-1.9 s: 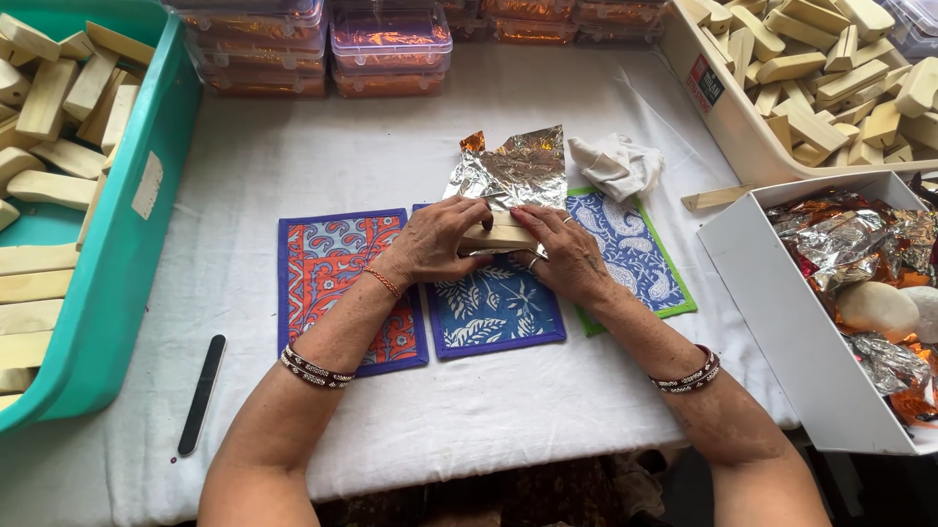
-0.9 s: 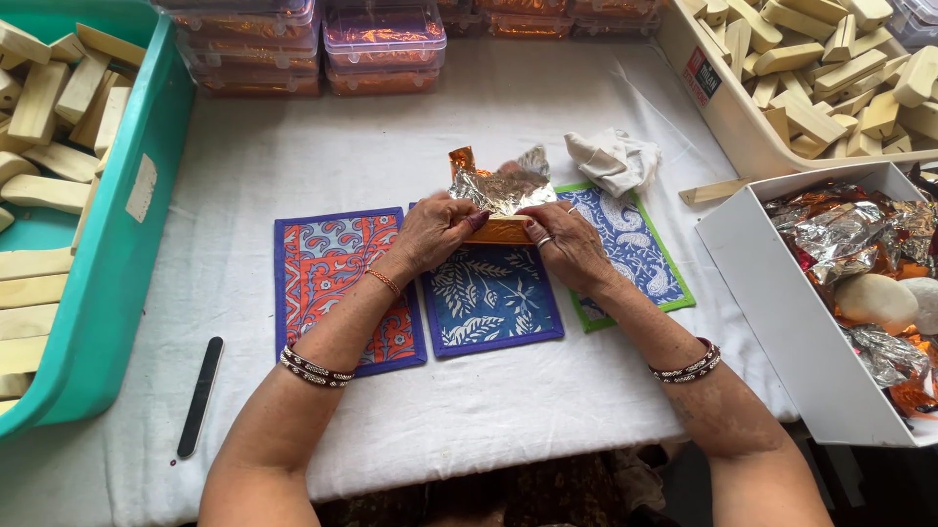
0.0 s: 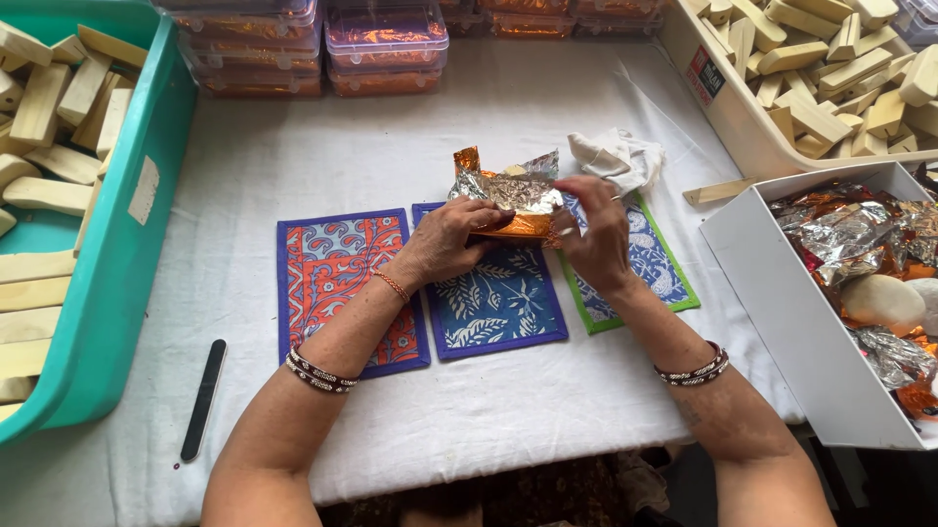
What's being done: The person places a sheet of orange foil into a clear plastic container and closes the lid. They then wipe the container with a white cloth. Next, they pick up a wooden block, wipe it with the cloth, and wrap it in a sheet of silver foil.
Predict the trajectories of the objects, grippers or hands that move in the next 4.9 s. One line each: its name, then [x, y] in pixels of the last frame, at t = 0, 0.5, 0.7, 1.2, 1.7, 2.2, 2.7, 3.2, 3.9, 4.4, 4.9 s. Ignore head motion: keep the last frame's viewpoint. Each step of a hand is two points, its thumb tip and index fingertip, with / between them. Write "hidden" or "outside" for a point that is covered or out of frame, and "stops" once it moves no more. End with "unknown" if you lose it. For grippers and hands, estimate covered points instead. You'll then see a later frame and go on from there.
orange and silver foil sheet: [507, 201] [497, 211] [493, 220] [493, 206] [500, 193] [500, 204] [499, 205] [495, 216] stops
left hand: [485, 244]/[508, 215] [486, 247]/[500, 214] [482, 216]/[471, 220] [456, 190]/[451, 170] [498, 244]/[492, 207] [479, 245]/[484, 196] [479, 242]/[478, 205] [474, 215]/[455, 216] [483, 241]/[491, 206] [487, 238]/[484, 211] [486, 235]/[480, 211]
right hand: [560, 205]/[558, 193] [524, 245]/[520, 215] [522, 246]/[518, 215] [523, 241]/[517, 210] [529, 219]/[522, 197] [546, 209]/[542, 200] [528, 236]/[517, 208] [527, 223]/[518, 211] [529, 217]/[522, 207] [544, 207]/[535, 211] [532, 233]/[531, 211]

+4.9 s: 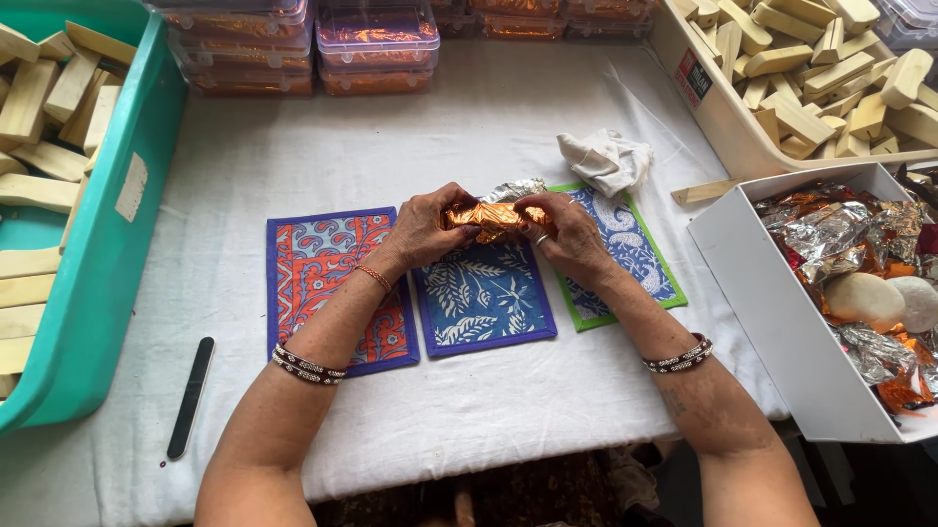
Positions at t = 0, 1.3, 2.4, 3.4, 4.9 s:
orange and silver foil sheet: [492, 214] [492, 231] [489, 234] [494, 222] [494, 211]
left hand: [477, 230]/[471, 206] [474, 244]/[473, 221] [473, 232]/[476, 215] [463, 235]/[467, 215] [469, 210]/[469, 186]
right hand: [523, 228]/[522, 206] [516, 237]/[515, 214] [517, 228]/[515, 210] [514, 251]/[510, 217] [539, 215]/[525, 200]

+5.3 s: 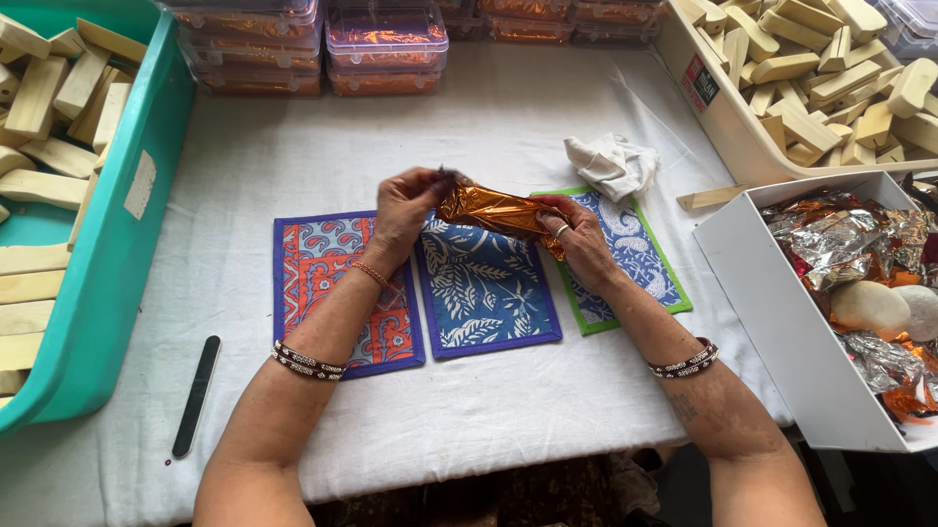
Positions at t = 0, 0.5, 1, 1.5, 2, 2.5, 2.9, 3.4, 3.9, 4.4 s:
orange and silver foil sheet: [497, 209] [496, 203] [504, 191] [494, 203] [496, 207] [490, 209] [487, 204] [491, 203] [661, 139] [649, 164]
left hand: [443, 180]/[449, 178] [456, 189]/[451, 196] [404, 164]/[395, 146] [479, 216]/[474, 183] [473, 207]/[444, 148] [494, 224]/[491, 185] [483, 217]/[482, 192] [477, 208]/[472, 184] [474, 202]/[463, 165] [475, 204]/[469, 172]
right hand: [544, 216]/[531, 203] [542, 213]/[530, 201] [552, 204]/[540, 193] [543, 212]/[529, 203] [547, 207]/[532, 199] [545, 214]/[528, 204] [529, 230]/[522, 204] [519, 242]/[524, 198] [655, 164]/[677, 159] [657, 182]/[678, 185]

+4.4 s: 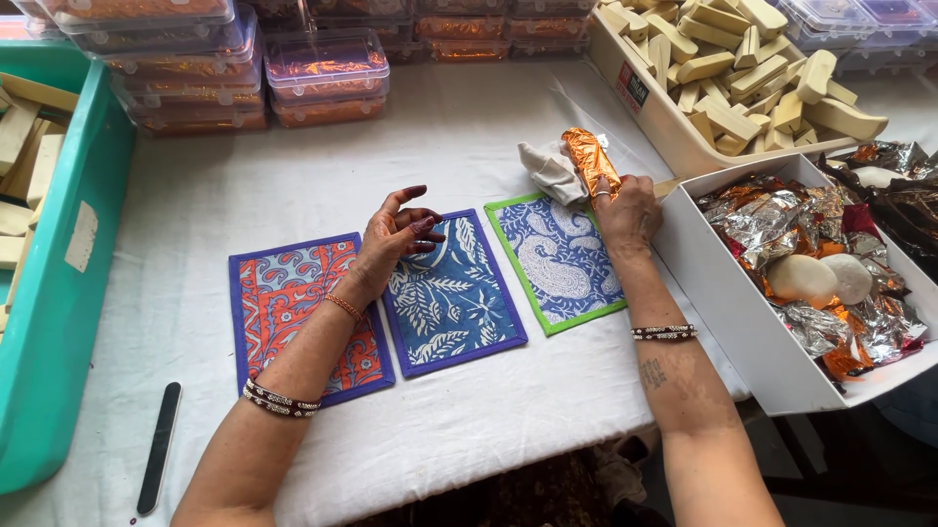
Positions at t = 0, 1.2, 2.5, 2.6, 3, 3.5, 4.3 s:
white cloth: [551, 173] [551, 173] [471, 259] [459, 272] [459, 256] [451, 261] [450, 245]
left hand: [431, 217]/[423, 188] [456, 248]/[456, 224] [450, 269]/[459, 253] [449, 275]/[459, 258] [447, 256]/[447, 229] [446, 258]/[446, 226] [448, 262]/[450, 238]
right hand: [602, 180]/[621, 182] [475, 264]/[471, 226] [478, 268]/[468, 227] [474, 278]/[454, 231] [492, 259]/[456, 224] [467, 280]/[456, 252] [472, 259]/[457, 251]

